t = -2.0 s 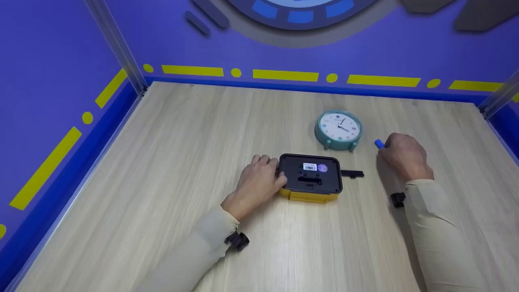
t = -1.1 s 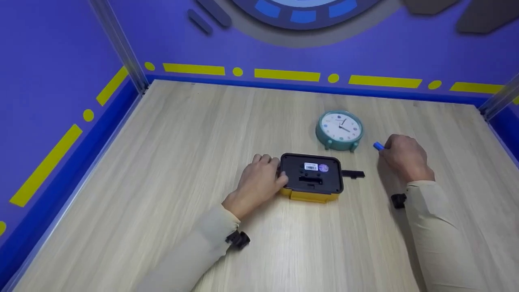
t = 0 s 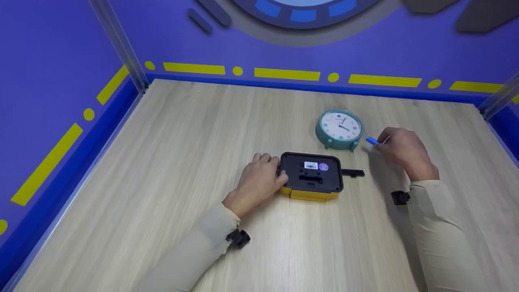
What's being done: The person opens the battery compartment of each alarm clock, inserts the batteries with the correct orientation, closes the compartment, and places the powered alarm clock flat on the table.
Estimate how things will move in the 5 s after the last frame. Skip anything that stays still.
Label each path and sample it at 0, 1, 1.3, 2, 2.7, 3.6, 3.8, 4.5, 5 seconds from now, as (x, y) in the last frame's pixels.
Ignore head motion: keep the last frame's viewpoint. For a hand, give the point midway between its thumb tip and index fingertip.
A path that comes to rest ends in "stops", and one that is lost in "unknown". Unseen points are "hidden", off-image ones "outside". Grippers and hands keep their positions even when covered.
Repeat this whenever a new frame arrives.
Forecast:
bright blue battery: (373, 142) (357, 141) (353, 143) (344, 148) (339, 153) (332, 161) (329, 163) (321, 170) (314, 176)
right hand: (380, 149) (364, 148) (360, 150) (351, 154) (347, 159) (338, 166) (337, 168) (328, 174) (320, 179)

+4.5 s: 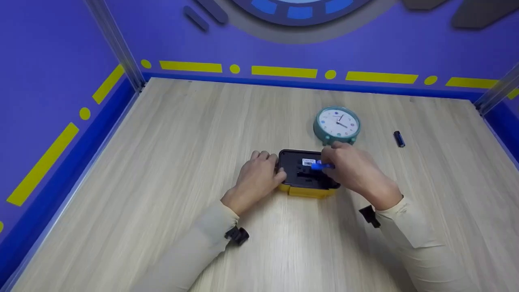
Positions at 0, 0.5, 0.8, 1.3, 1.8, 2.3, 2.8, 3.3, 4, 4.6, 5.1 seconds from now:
bright blue battery: (319, 166) (312, 173) (310, 174) (307, 175) stops
right hand: (326, 170) (318, 175) (315, 177) (313, 177) (312, 177) (310, 177) (310, 177) (310, 177) (314, 176) (313, 176) (316, 171)

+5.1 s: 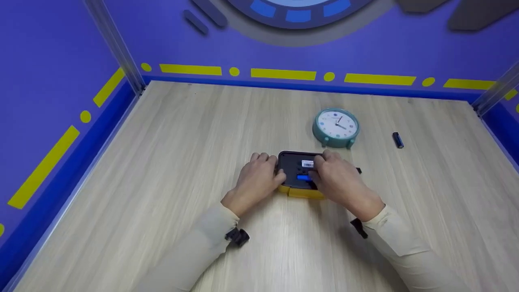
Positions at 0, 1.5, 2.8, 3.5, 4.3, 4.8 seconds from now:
right hand: (316, 173) (332, 178) (332, 179) (332, 179) (333, 178) (335, 173)

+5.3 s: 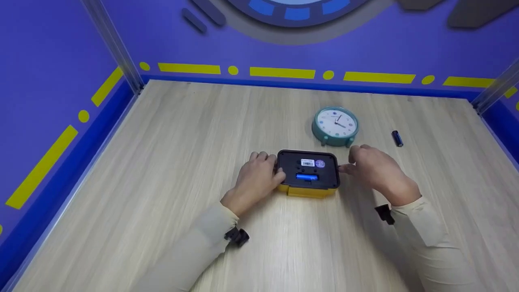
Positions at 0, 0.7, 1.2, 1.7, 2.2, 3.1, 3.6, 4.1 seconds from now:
black battery cover: hidden (346, 168) (345, 168) (345, 167) (347, 166) (348, 159) (344, 157) (339, 158)

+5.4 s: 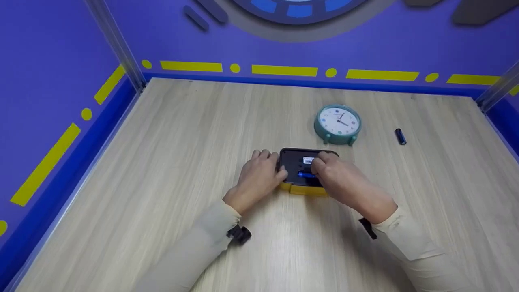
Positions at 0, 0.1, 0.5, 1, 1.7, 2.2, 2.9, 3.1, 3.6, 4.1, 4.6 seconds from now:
right hand: (318, 176) (316, 176) (314, 177) (312, 178) (312, 177) (313, 178) (313, 179) (314, 179) (322, 164) (328, 167) (330, 170)

